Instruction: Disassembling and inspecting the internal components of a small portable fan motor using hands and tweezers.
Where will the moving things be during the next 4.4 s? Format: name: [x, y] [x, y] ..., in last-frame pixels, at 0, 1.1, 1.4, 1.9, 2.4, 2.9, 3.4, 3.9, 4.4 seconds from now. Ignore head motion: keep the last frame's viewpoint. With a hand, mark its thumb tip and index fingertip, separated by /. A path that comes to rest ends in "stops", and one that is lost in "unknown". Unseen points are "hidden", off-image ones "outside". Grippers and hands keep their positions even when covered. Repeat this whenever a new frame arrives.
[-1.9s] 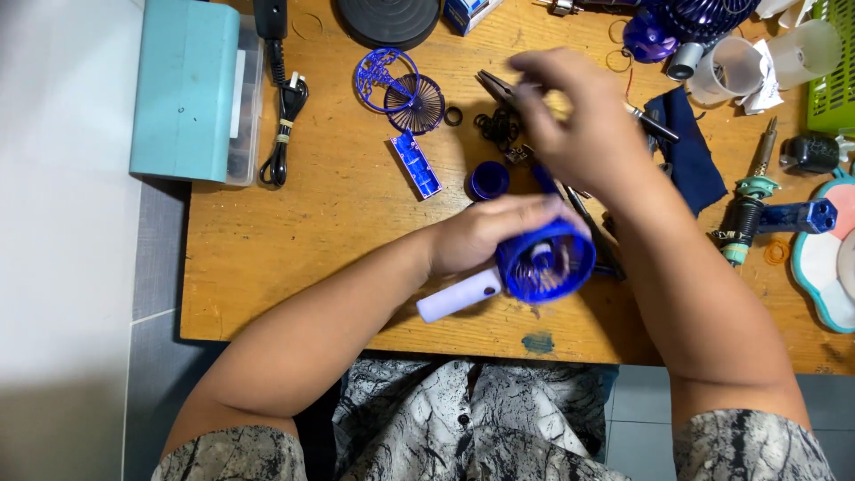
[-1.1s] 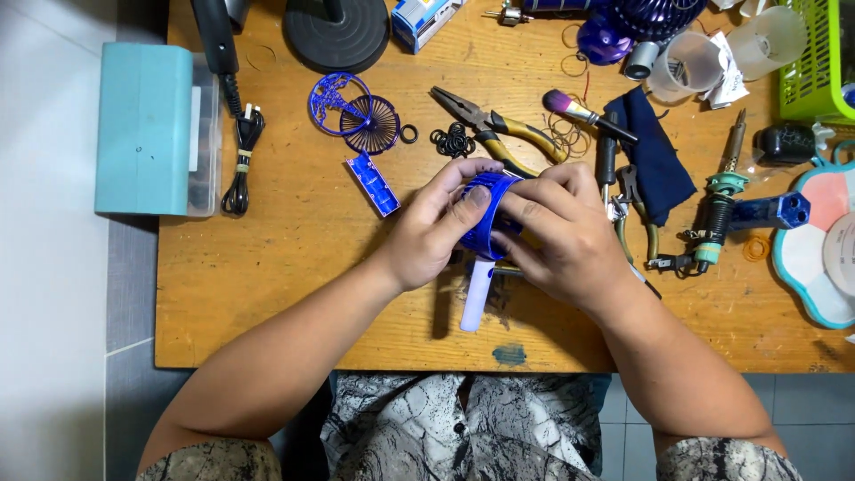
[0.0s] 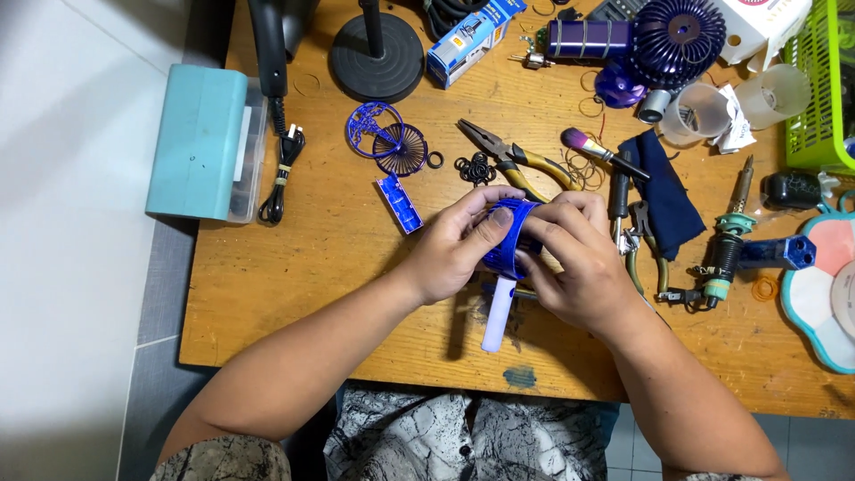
blue fan housing with lavender handle: [509, 246] [509, 244] [508, 245] [507, 293] [500, 242] [510, 248] [510, 249] [506, 247] [495, 254]
small black rubber ring: hidden hidden [549, 223] [439, 127] [431, 134] stops
left hand: [505, 209]/[520, 191] [509, 205]/[519, 189] [501, 203]/[523, 200] [516, 243]/[544, 258] [485, 195]/[517, 197] [522, 225]/[523, 201] [517, 226]/[521, 197] [488, 200]/[511, 194] [506, 201]/[523, 225]
right hand: [518, 244]/[516, 223] [520, 238]/[518, 224] [557, 213]/[558, 216] [441, 120]/[435, 117] [559, 142]/[552, 145] [515, 254]/[510, 229] [515, 248]/[511, 232] [514, 248]/[520, 216] [502, 251]/[505, 235]

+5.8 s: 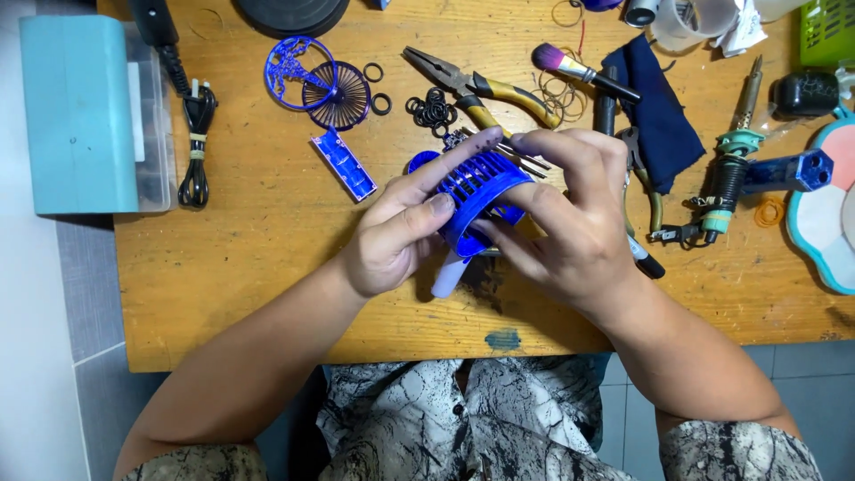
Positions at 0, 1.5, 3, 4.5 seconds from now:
left hand: [451, 202]/[489, 134] [456, 186]/[482, 124] [469, 174]/[491, 117] [475, 174]/[489, 118]
right hand: [471, 218]/[505, 185] [478, 204]/[488, 168] [484, 194]/[487, 165] [489, 202]/[500, 177]

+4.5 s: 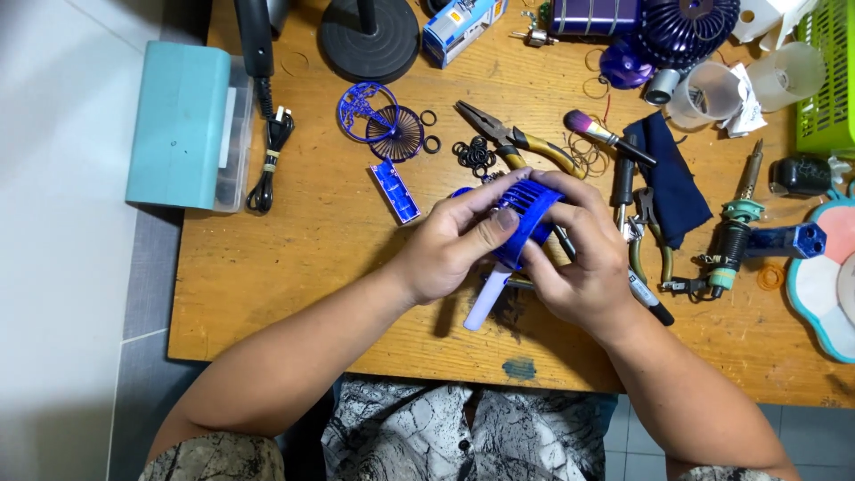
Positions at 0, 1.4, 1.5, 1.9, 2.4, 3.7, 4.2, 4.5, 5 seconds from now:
blue fan housing with lavender handle: [521, 227] [517, 241] [526, 282] [522, 310] [512, 287] [515, 230] stops
small black rubber ring: hidden [573, 197] [588, 170] [458, 133] [441, 111] stops
left hand: [513, 210]/[527, 166] [501, 186]/[534, 195] [523, 225]/[550, 262] [535, 258]/[544, 297] [518, 225]/[524, 276] [512, 207]/[522, 173] [515, 208]/[524, 175] [512, 203]/[523, 175] [508, 195]/[519, 171]
right hand: [523, 235]/[534, 215] [571, 193]/[575, 190] [590, 174]/[601, 158] [460, 127]/[457, 122] [442, 96]/[436, 90] [521, 231]/[521, 204] [521, 234]/[524, 205] [521, 234]/[520, 207] [518, 222]/[521, 209]

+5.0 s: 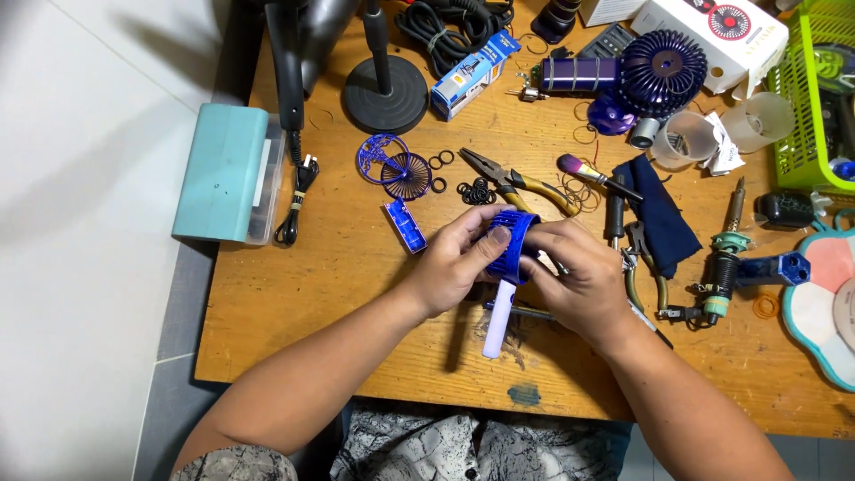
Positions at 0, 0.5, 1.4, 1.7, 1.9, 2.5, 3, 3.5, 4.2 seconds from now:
blue fan housing with lavender handle: [510, 254] [508, 256] [513, 306] [507, 295] [501, 278] [503, 257] [512, 260] [510, 256] [516, 279]
yellow-handled long-nose pliers: [509, 182] [509, 182] [509, 182] [500, 199] [491, 185] [511, 181] stops
thick black rubber ring: hidden [544, 235] [472, 154] [467, 149] stops
left hand: [505, 227]/[515, 206] [502, 224]/[518, 212] [518, 265]/[541, 279] [506, 246]/[535, 266] [489, 228]/[527, 244] [490, 230]/[507, 212] [507, 239]/[520, 214] [500, 227]/[514, 208] [515, 245]/[531, 238]
right hand: [515, 251]/[516, 238] [546, 235]/[547, 230] [476, 147]/[472, 145] [467, 141]/[470, 141] [486, 132]/[476, 114] [508, 263]/[510, 235] [518, 263]/[519, 239] [519, 254]/[517, 238] [538, 185]/[537, 174]

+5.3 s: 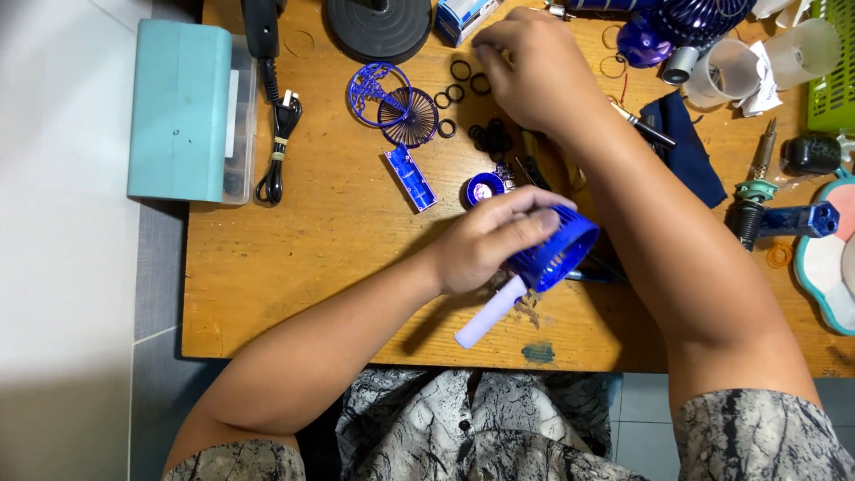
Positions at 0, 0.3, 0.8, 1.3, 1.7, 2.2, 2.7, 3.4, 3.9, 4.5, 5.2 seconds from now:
blue fan housing with lavender handle: [548, 255] [520, 196] [534, 217] [531, 219] [534, 221] [538, 219] [543, 218] [538, 221] [545, 218] stops
left hand: [550, 223]/[571, 215] [496, 160]/[526, 137] [526, 190]/[539, 156] [509, 184]/[539, 166] [518, 189]/[544, 167] [507, 190]/[548, 162] [525, 197]/[547, 158] [529, 190]/[553, 164] [535, 197]/[553, 164] [539, 202]/[554, 166] [540, 201]/[550, 163]
right hand: [483, 49]/[477, 50] [571, 179]/[564, 172] [536, 217]/[539, 193] [530, 226]/[554, 183] [522, 223]/[553, 193] [543, 233]/[587, 209] [540, 217]/[561, 196] [553, 209]/[548, 197] [542, 219]/[553, 190] [545, 215]/[555, 198] [538, 210]/[550, 191]

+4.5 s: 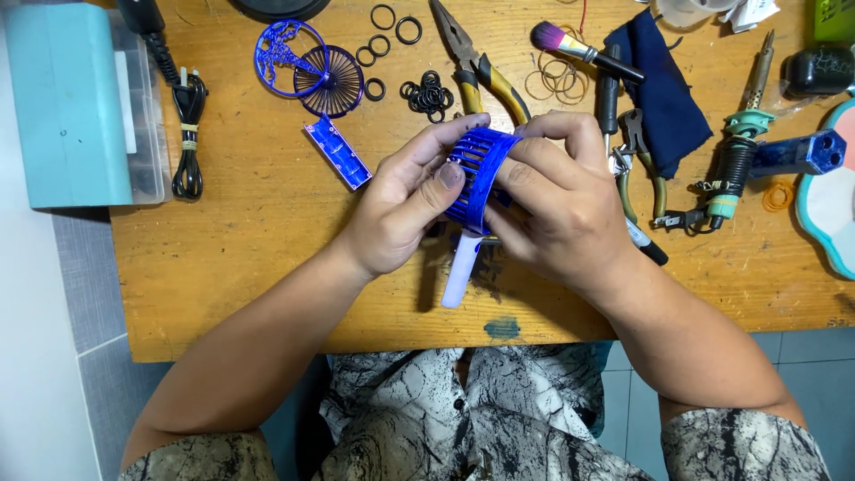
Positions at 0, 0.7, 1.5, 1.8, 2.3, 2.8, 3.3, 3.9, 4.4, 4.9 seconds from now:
left hand: [457, 172]/[484, 123] [462, 170]/[481, 120] [455, 164]/[482, 115] [457, 163]/[484, 116] [455, 158]/[484, 115] [457, 155]/[485, 117] [454, 154]/[482, 118] [459, 158]/[486, 120] [456, 158]/[487, 122] [454, 153]/[487, 125]

